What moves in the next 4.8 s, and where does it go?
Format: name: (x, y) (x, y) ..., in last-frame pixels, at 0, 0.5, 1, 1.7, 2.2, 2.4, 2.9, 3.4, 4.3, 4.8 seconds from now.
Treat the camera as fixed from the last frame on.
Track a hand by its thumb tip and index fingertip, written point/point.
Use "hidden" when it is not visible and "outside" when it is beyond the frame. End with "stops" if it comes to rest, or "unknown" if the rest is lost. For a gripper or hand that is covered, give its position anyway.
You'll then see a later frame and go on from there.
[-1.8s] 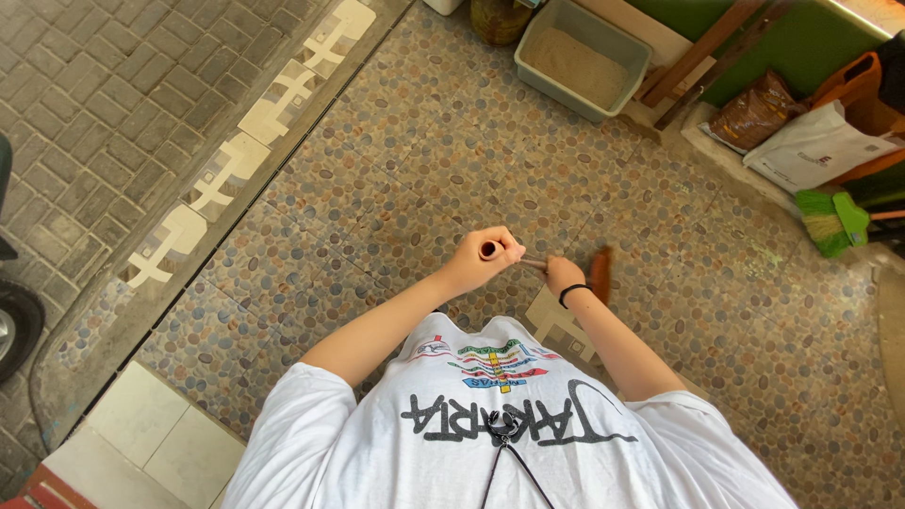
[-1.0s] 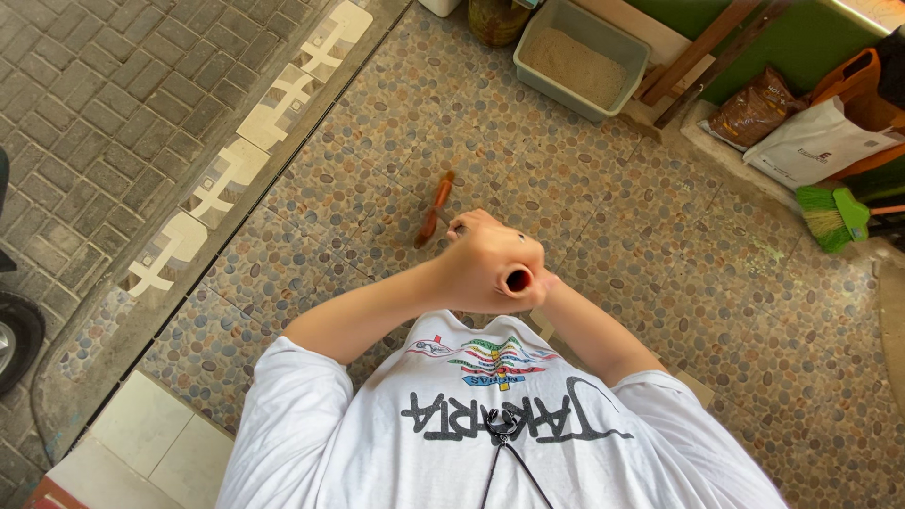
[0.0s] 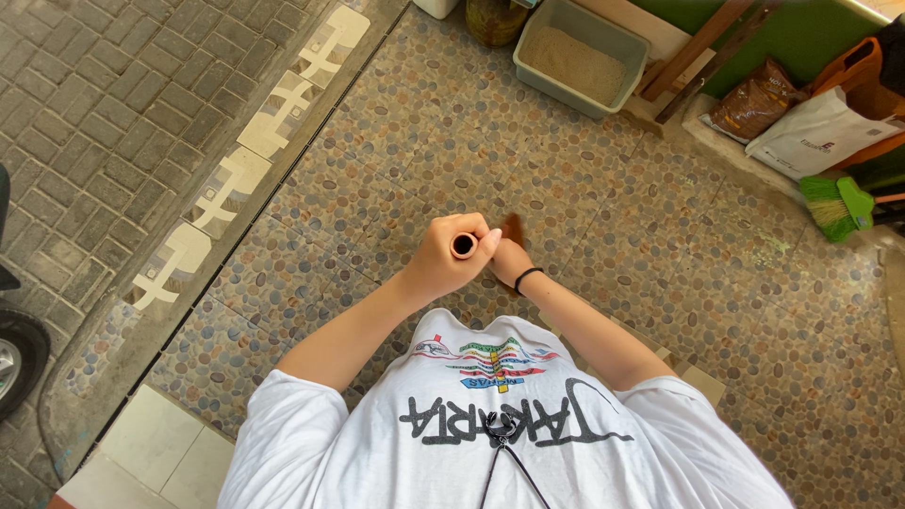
orange broom with gray handle: (492, 249) (440, 233) (519, 237) (509, 238) (501, 220) (535, 220) (599, 225) (515, 239) (585, 221) (575, 229)
left hand: (496, 236)/(481, 248) (518, 278)/(488, 277) (469, 235)/(470, 245) (562, 272)/(542, 276) (547, 255)/(520, 268) (536, 241)/(512, 258) (590, 234)/(577, 241) (632, 257)/(608, 262) (550, 222)/(550, 230) (612, 241)/(597, 250)
right hand: (477, 254)/(479, 256) (455, 243)/(441, 226) (525, 248)/(529, 237) (490, 249)/(486, 239) (484, 242)/(480, 225) (522, 231)/(524, 216) (596, 235)/(599, 226) (507, 255)/(505, 249) (585, 233)/(593, 224) (541, 253)/(544, 251)

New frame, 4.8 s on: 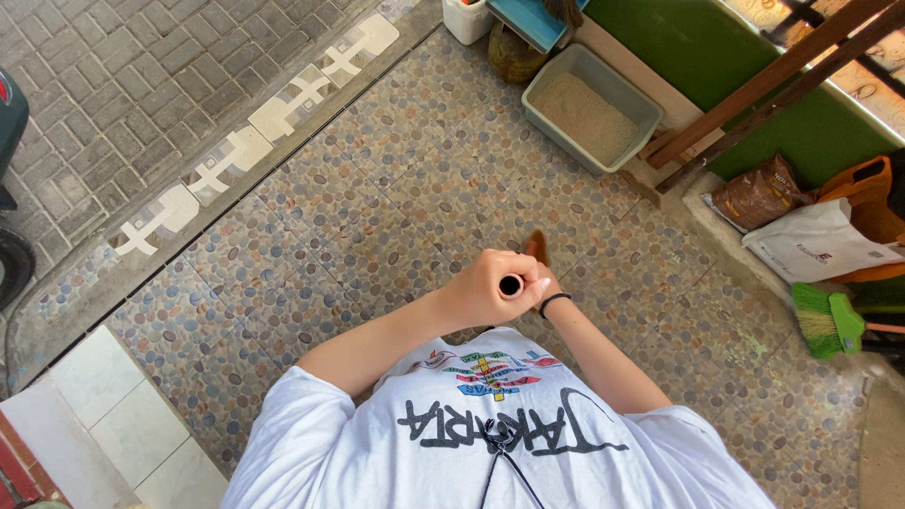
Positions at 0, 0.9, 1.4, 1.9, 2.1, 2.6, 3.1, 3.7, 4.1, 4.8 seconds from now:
orange broom with gray handle: (529, 269) (499, 261) (551, 265) (462, 265) (447, 265) (499, 255) (562, 274) (479, 260) (495, 247) (555, 259)
left hand: (541, 287)/(527, 293) (463, 262)/(451, 273) (538, 269)/(525, 275) (544, 313)/(533, 310) (542, 317)/(520, 316) (444, 243)/(430, 260) (555, 270)/(538, 276) (576, 314)/(553, 309) (510, 266)/(484, 275) (555, 259)/(537, 266)
right hand: (501, 284)/(505, 284) (504, 269)/(507, 259) (551, 269)/(550, 258) (457, 274)/(451, 261) (424, 263)/(425, 252) (504, 265)/(511, 257) (556, 278)/(564, 279) (466, 263)/(469, 259) (483, 256)/(489, 249) (547, 260)/(554, 259)

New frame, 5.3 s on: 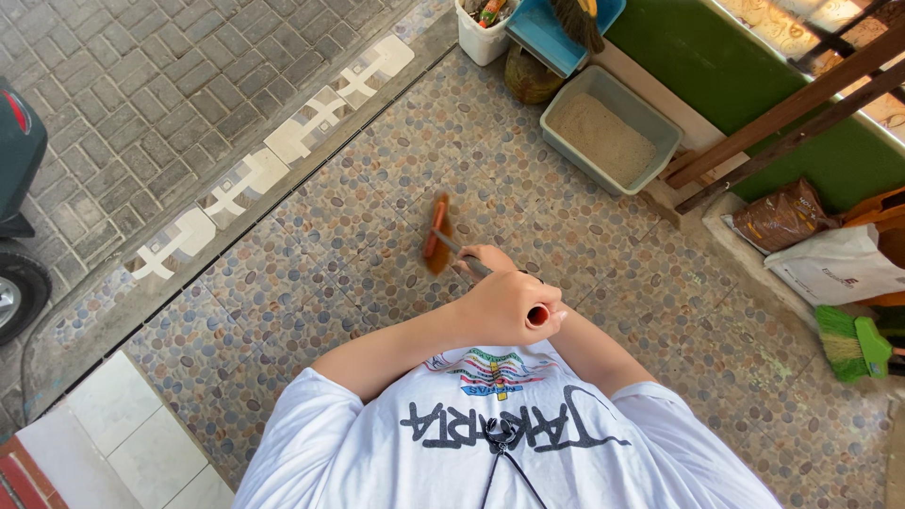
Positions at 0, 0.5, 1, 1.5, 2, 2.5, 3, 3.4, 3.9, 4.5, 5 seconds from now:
orange broom with gray handle: (474, 264) (496, 255) (571, 261) (512, 240) (507, 235) (581, 250) (546, 233) (522, 227) (576, 224) (603, 212) (566, 212)
left hand: (562, 316)/(537, 315) (490, 258)/(467, 271) (567, 260)/(549, 265) (598, 278)/(577, 281) (543, 247)/(517, 262) (568, 233)/(556, 240) (591, 252)/(566, 261) (624, 270)/(594, 270) (576, 190)/(568, 203) (664, 207)/(639, 221) (696, 226)/(666, 239)
right hand: (459, 264)/(459, 260) (490, 261)/(495, 255) (562, 267)/(568, 265) (497, 247)/(497, 242) (497, 243)/(501, 235) (576, 263)/(585, 261) (518, 254)/(517, 251) (499, 230)/(501, 227) (571, 242)/(581, 240) (565, 230)/(562, 229) (527, 221)/(528, 216)

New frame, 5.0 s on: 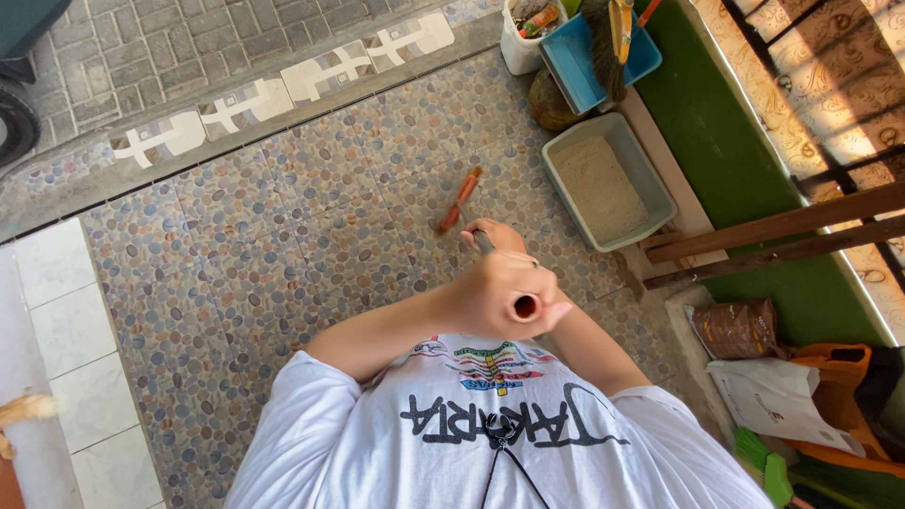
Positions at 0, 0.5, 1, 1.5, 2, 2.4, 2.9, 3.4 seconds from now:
orange broom with gray handle: (482, 242) (530, 257) (531, 264) (488, 232) (528, 259) (539, 273) (506, 226) (520, 222)
left hand: (560, 308)/(527, 310) (504, 212)/(488, 222) (541, 269)/(518, 273) (549, 306)/(517, 304) (513, 217)/(492, 229) (555, 275)/(531, 279) (566, 312)/(539, 306) (488, 128)/(479, 156)
right hand: (463, 235)/(467, 232) (532, 274)/(541, 274) (512, 265)/(512, 261) (471, 223)/(477, 220) (522, 269)/(535, 271) (513, 273)/(518, 273) (484, 216)/(490, 214) (518, 240)/(529, 237)

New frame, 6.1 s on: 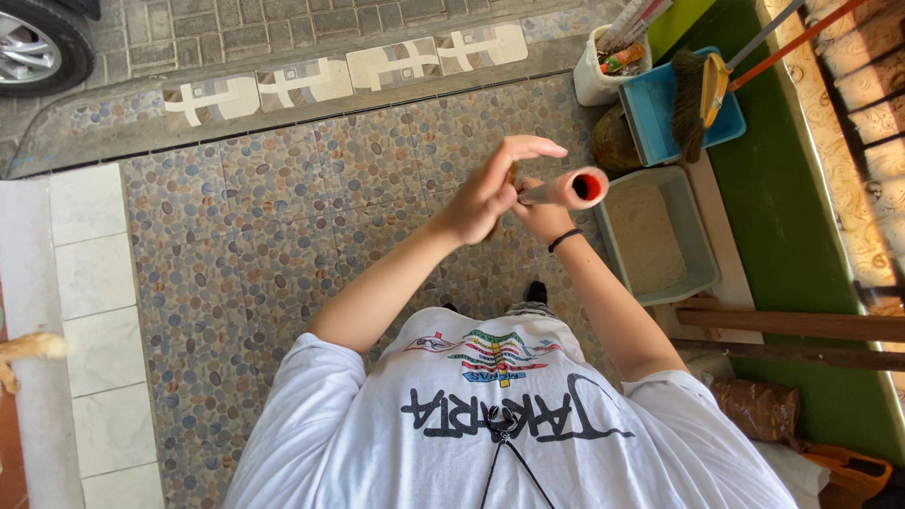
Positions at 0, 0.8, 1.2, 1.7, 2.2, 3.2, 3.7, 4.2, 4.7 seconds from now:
orange broom with gray handle: (534, 195) (439, 243) (400, 293) (407, 277) (420, 244) (416, 284) (429, 247) (420, 262) (431, 282)
left hand: (517, 185)/(545, 153) (428, 272)/(419, 276) (396, 314)/(387, 318) (410, 282)/(403, 286) (425, 239)/(416, 240) (419, 290)/(413, 280) (440, 231)/(432, 224) (424, 280)/(412, 272) (442, 292)/(438, 281)
right hand: (500, 190)/(507, 185) (477, 180)/(477, 191) (433, 236)/(438, 238) (430, 240)/(440, 239) (449, 262)/(461, 253) (444, 264)/(454, 257) (448, 299)/(457, 284) (452, 179)/(465, 185) (440, 241)/(457, 237)

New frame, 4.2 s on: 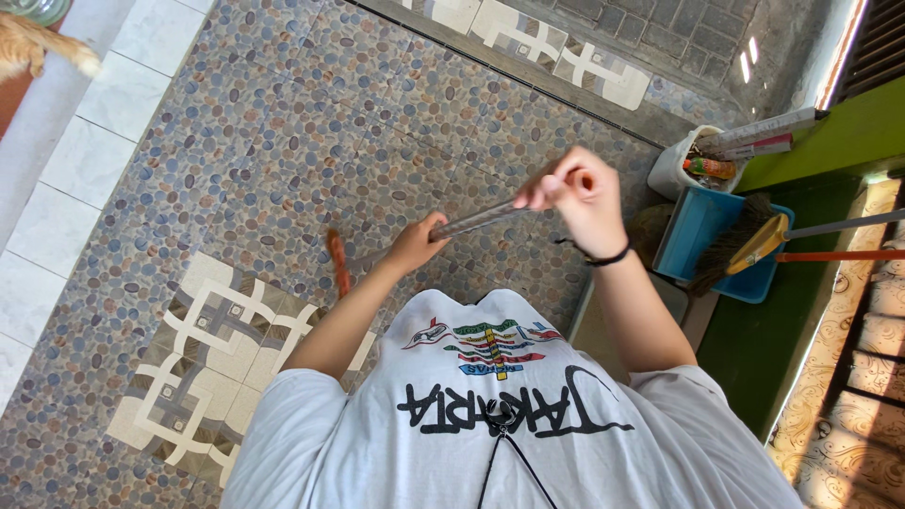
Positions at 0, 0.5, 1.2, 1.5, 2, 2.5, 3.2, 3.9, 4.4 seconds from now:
orange broom with gray handle: (460, 225) (457, 247) (488, 230) (464, 232) (422, 246) (470, 239) (487, 236) (466, 257) (510, 241)
left hand: (448, 238)/(442, 225) (456, 258)/(458, 246) (496, 230)/(494, 217) (463, 242)/(457, 230) (414, 257)/(412, 248) (471, 243)/(473, 240) (473, 246)/(475, 228) (454, 264)/(458, 259) (509, 245)/(513, 244)
right hand: (549, 173)/(557, 186) (500, 224)/(517, 230) (504, 282)/(529, 275) (568, 191)/(580, 206) (472, 219)/(477, 231) (484, 251)/(503, 259) (589, 219)/(593, 233) (511, 244)/(524, 258) (511, 274)/(540, 275)

